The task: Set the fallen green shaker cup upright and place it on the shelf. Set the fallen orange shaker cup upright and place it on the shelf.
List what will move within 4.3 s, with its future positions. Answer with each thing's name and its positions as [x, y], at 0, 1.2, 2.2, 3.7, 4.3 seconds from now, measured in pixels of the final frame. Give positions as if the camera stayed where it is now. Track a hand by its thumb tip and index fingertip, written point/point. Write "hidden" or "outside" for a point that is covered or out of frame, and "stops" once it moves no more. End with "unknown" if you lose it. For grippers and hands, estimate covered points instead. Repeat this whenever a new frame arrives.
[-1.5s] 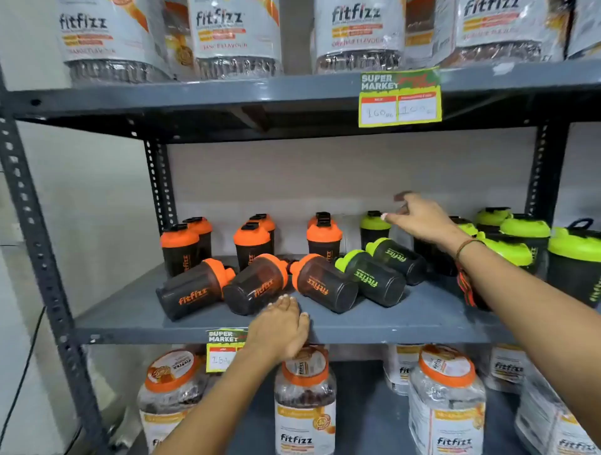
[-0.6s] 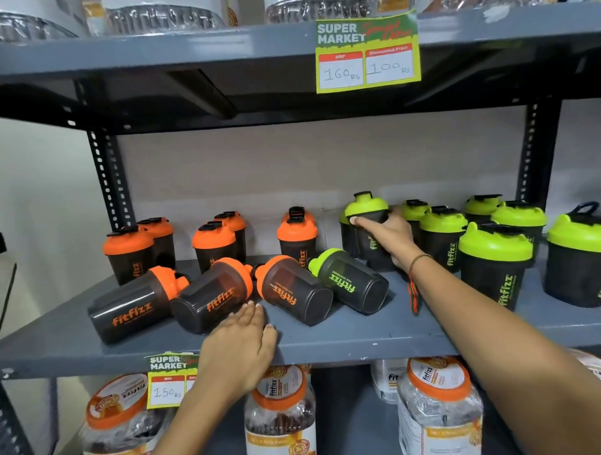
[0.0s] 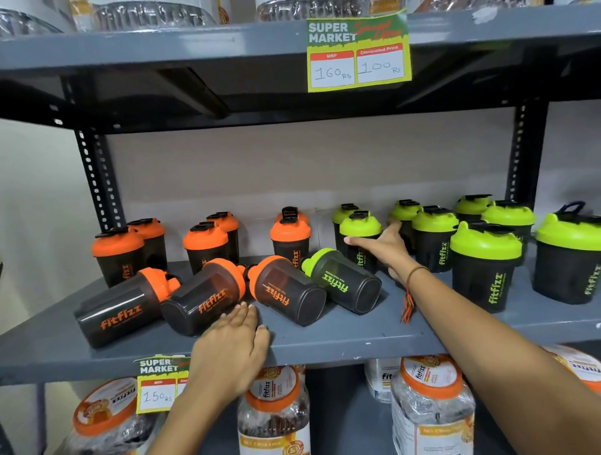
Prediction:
black shaker cup with green lid: [343, 281] [375, 255] [386, 268] stops
black shaker cup with orange lid: [286, 290] [286, 290] [286, 290] [300, 275] [310, 272]
left hand: [262, 325]/[256, 298] [263, 326]/[254, 302] [263, 324]/[255, 303] [263, 324]/[253, 303] [142, 352]/[173, 333]
right hand: [345, 239]/[382, 226] [373, 253]/[381, 214] [278, 231]/[293, 218] [281, 281]/[311, 241] [185, 253]/[211, 221]

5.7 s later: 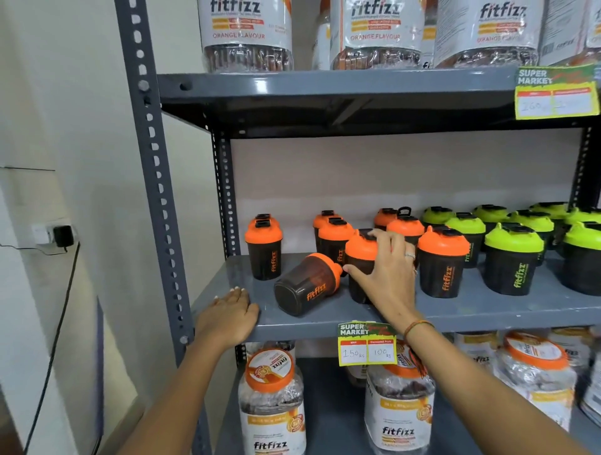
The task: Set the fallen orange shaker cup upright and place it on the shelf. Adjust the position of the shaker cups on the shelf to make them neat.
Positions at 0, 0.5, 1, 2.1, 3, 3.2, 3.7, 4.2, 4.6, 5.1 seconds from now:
black shaker cup with orange lid: [364, 265] [368, 262] [368, 262] [368, 262] [350, 273] stops
black shaker cup with orange lid: [308, 283] [298, 290] [291, 266] [279, 275] [267, 276] stops
left hand: [255, 301]/[246, 286] [254, 302]/[244, 288] [252, 302]/[244, 287] [299, 299]/[263, 276] [276, 307]/[266, 288] [276, 307]/[267, 287] [278, 302]/[263, 275] [455, 296]/[408, 250] [462, 287]/[434, 268] [474, 287]/[435, 276]
right hand: [346, 268]/[373, 236] [318, 299]/[287, 259] [279, 281]/[262, 279] [359, 280]/[403, 238] [348, 297]/[355, 262] [349, 296]/[357, 263] [351, 292]/[359, 257] [512, 255]/[554, 235] [506, 281]/[512, 250] [519, 290]/[507, 251]

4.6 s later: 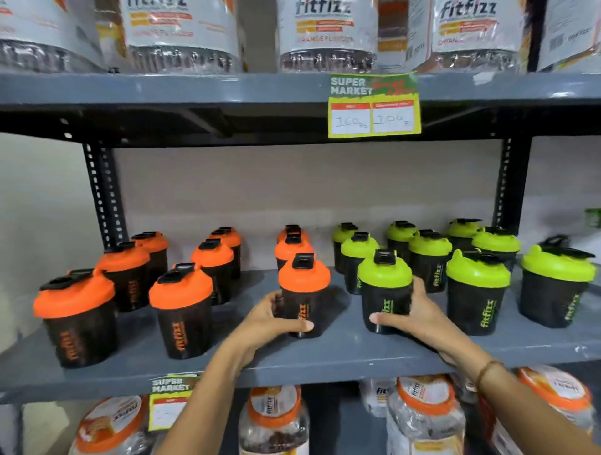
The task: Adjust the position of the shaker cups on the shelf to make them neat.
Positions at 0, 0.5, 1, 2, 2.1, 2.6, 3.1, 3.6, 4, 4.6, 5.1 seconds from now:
green-lidded shaker cup with raised loop: [554, 284] [554, 284] [554, 284] [554, 284] [554, 284] [554, 284] [554, 284] [554, 284] [554, 284] [558, 282] [586, 288]
left hand: [313, 329]/[301, 302] [319, 332]/[296, 312] [292, 347]/[279, 305] [272, 326]/[274, 315] [272, 327]/[273, 317] [271, 325]/[274, 317] [270, 328]/[273, 320] [271, 326]/[275, 313] stops
right hand: [370, 320]/[395, 279] [375, 333]/[381, 283] [380, 321]/[387, 268] [349, 254]/[356, 235] [349, 254]/[356, 235] [381, 201]/[389, 185] [472, 290]/[516, 263] [455, 316]/[480, 284] [553, 283]/outside [534, 300]/[588, 275] [466, 307]/[515, 261]

